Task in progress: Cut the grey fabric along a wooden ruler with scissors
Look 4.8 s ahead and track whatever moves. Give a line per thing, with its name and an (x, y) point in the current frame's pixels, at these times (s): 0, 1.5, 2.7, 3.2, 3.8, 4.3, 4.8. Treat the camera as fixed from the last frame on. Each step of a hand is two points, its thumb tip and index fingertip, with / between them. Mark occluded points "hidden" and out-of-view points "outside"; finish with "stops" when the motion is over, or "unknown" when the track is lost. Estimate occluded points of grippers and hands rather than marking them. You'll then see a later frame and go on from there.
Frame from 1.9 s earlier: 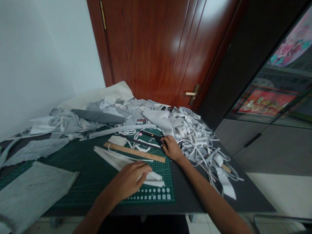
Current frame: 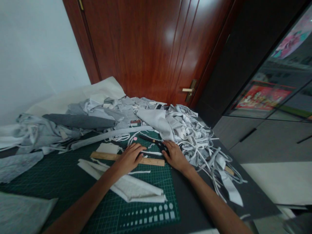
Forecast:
dark grey fabric piece: (80, 122) (80, 122) (80, 122) (75, 121) (119, 128) (155, 152) (161, 136)
small white fabric scrap: (108, 149) (108, 149) (88, 151) (95, 150) stops
left hand: (142, 153)/(146, 151) (142, 152)/(148, 144) (107, 143)/(108, 133) (98, 122)/(100, 120) (130, 111)/(131, 115) (153, 133)/(159, 135) (142, 123)/(141, 116)
right hand: (163, 150)/(161, 143) (155, 163)/(152, 158) (163, 151)/(163, 137) (162, 152)/(157, 146) (152, 164)/(154, 141) (162, 151)/(160, 145) (181, 132)/(179, 130)

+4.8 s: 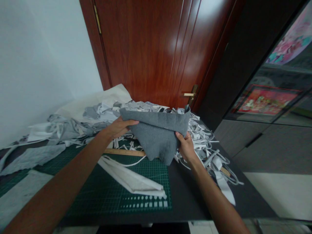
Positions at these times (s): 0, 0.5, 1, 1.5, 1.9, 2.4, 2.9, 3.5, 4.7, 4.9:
dark grey fabric piece: (156, 133) (151, 176) (157, 179) (147, 182) (140, 181) (140, 186) (128, 190) (125, 187) (110, 184) (108, 184)
long folded white fabric: (131, 179) (131, 179) (120, 181) (66, 136) (74, 153) stops
left hand: (141, 122)/(142, 117) (111, 153)/(119, 158) (118, 180)/(125, 169) (68, 138)/(62, 129) (136, 185)/(146, 182) (137, 179)/(143, 166) (123, 185)/(131, 170) (124, 181)/(131, 173) (128, 199)/(145, 195) (128, 200)/(145, 196)
right hand: (175, 131)/(175, 130) (166, 197)/(155, 197) (165, 193)/(158, 186) (145, 203)/(136, 190) (127, 214)/(125, 199) (141, 222)/(138, 223) (146, 209)/(140, 212) (150, 155)/(148, 153) (150, 157)/(150, 159) (149, 159)/(150, 162)

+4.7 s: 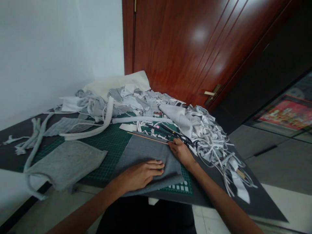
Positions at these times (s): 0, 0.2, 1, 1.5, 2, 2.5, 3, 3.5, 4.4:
dark grey fabric piece: (147, 158) (146, 158) (149, 165) (150, 167) (158, 177) (158, 175) stops
wooden ruler: (155, 140) (154, 140) (151, 142) (151, 143) (147, 148) (153, 143) (154, 142) (152, 143) (152, 146)
left hand: (152, 176)/(167, 176) (152, 176)/(167, 176) (145, 192)/(162, 189) (142, 194)/(159, 192) (151, 169)/(159, 163) (152, 166)/(157, 158) (151, 166)/(157, 158) (153, 155)/(158, 149) (129, 143)/(132, 144)
right hand: (169, 145)/(167, 147) (168, 146)/(168, 149) (167, 149)/(161, 146) (167, 152)/(161, 148) (163, 157)/(160, 154) (167, 152)/(166, 153) (167, 148)/(165, 146) (167, 151)/(164, 148) (170, 151)/(167, 150)

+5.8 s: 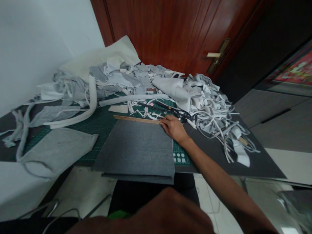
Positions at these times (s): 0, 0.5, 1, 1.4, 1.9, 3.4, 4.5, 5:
pink tailor's chalk: (152, 105) (152, 105) (152, 105) (152, 105) (152, 105) (141, 122) hidden hidden
right hand: (161, 123)/(158, 122) (161, 123)/(158, 121) (160, 126)/(156, 124) (161, 122)/(157, 119) (160, 123)/(157, 122) (142, 122)/(142, 123) (148, 123)/(148, 126) (164, 124)/(164, 127)

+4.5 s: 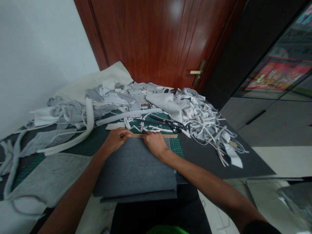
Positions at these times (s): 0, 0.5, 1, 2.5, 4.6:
left hand: (132, 135)/(132, 136) (131, 135)/(132, 137) (131, 135)/(132, 136) (121, 135)/(124, 136) (116, 135)/(122, 137)
right hand: (146, 137)/(147, 140) (161, 137)/(162, 140) (171, 137)/(171, 140) (132, 129)/(135, 132) unknown

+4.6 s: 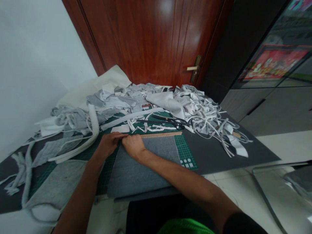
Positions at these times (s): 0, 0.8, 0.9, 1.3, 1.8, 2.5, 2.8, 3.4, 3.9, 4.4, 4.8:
pink tailor's chalk: hidden hidden hidden (156, 121) (149, 123) stops
left hand: (122, 137)/(128, 138) (123, 136)/(128, 137) (123, 136)/(127, 137) (122, 136)/(127, 137) (123, 136)/(126, 137) (155, 134)/(158, 135) (153, 134)/(156, 135) (154, 135)/(156, 139) (154, 134)/(152, 141) stops

